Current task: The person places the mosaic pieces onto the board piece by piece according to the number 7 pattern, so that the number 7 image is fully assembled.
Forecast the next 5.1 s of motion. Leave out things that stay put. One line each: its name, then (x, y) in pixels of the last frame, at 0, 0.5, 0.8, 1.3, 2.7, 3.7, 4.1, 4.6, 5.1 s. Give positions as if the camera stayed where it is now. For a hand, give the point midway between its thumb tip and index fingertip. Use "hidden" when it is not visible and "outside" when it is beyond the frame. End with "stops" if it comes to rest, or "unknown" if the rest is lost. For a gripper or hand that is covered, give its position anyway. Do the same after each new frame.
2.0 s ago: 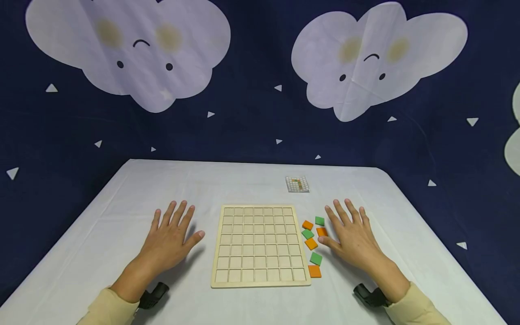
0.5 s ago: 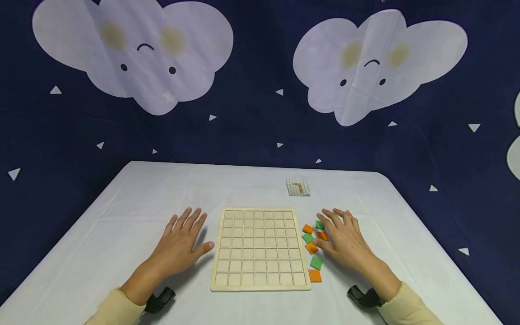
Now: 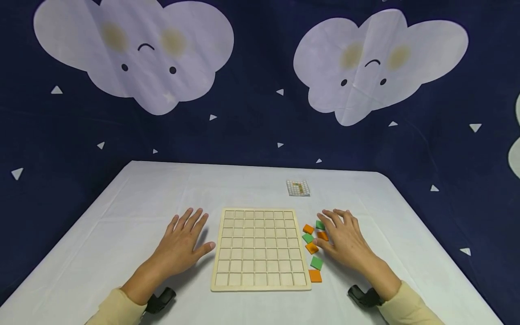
left hand: (210, 229) (213, 232) (214, 234) (216, 236) (220, 243) unknown
right hand: (317, 228) (315, 228) (314, 228) (312, 228) (311, 231) (310, 230) (310, 230) (309, 228) (302, 226)

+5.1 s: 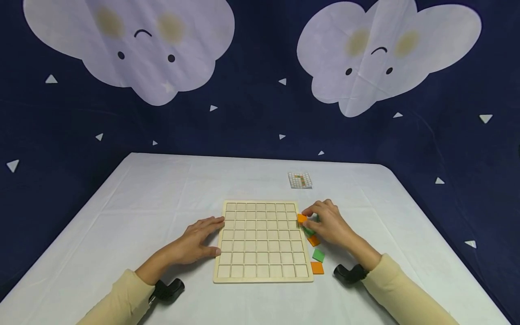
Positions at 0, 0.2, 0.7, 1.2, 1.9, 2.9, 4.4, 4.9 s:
orange square tile: (302, 218) (297, 217) (284, 216) (273, 215) (259, 213) (250, 212) stops
right hand: (304, 220) (300, 219) (286, 218) (276, 216) (262, 214) (251, 213) stops

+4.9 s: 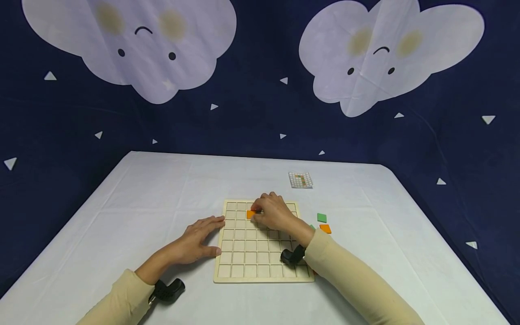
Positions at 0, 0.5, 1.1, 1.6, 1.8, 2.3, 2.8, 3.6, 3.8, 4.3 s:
right hand: (252, 215) (260, 212) (281, 211) (298, 216) (304, 217) (320, 216) stops

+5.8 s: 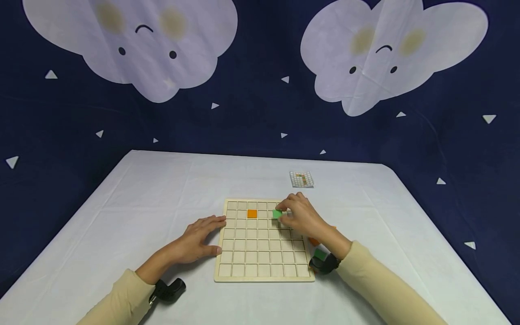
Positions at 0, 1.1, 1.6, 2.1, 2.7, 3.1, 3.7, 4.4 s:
green square tile: (277, 214) (264, 213) stops
right hand: (279, 215) (264, 214) (263, 215) (262, 215) (271, 210) (289, 212) (304, 217) (322, 224)

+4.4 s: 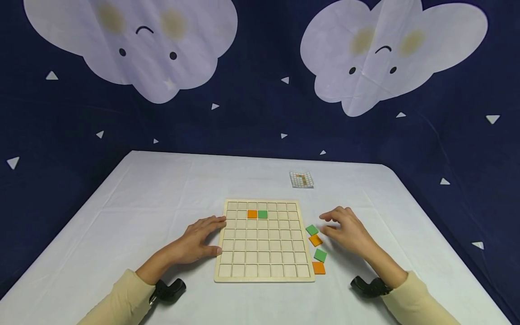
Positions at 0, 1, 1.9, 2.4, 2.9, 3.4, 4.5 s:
orange square tile: hidden (331, 230) (332, 230) (331, 230) (322, 227) (308, 223) (283, 216)
right hand: (322, 224) (336, 230) (336, 232) (335, 231) (326, 229) (312, 224) (287, 217)

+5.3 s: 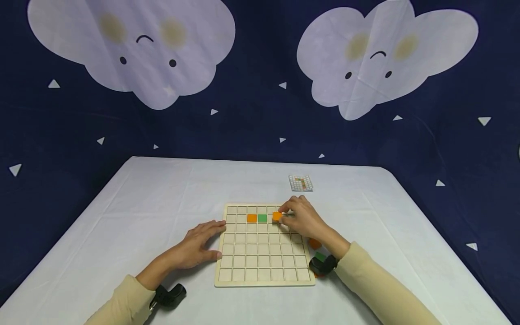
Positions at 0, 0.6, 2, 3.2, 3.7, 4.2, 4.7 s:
right hand: (281, 216) (275, 216) (275, 218) (296, 212) (307, 219) (313, 224) (317, 229)

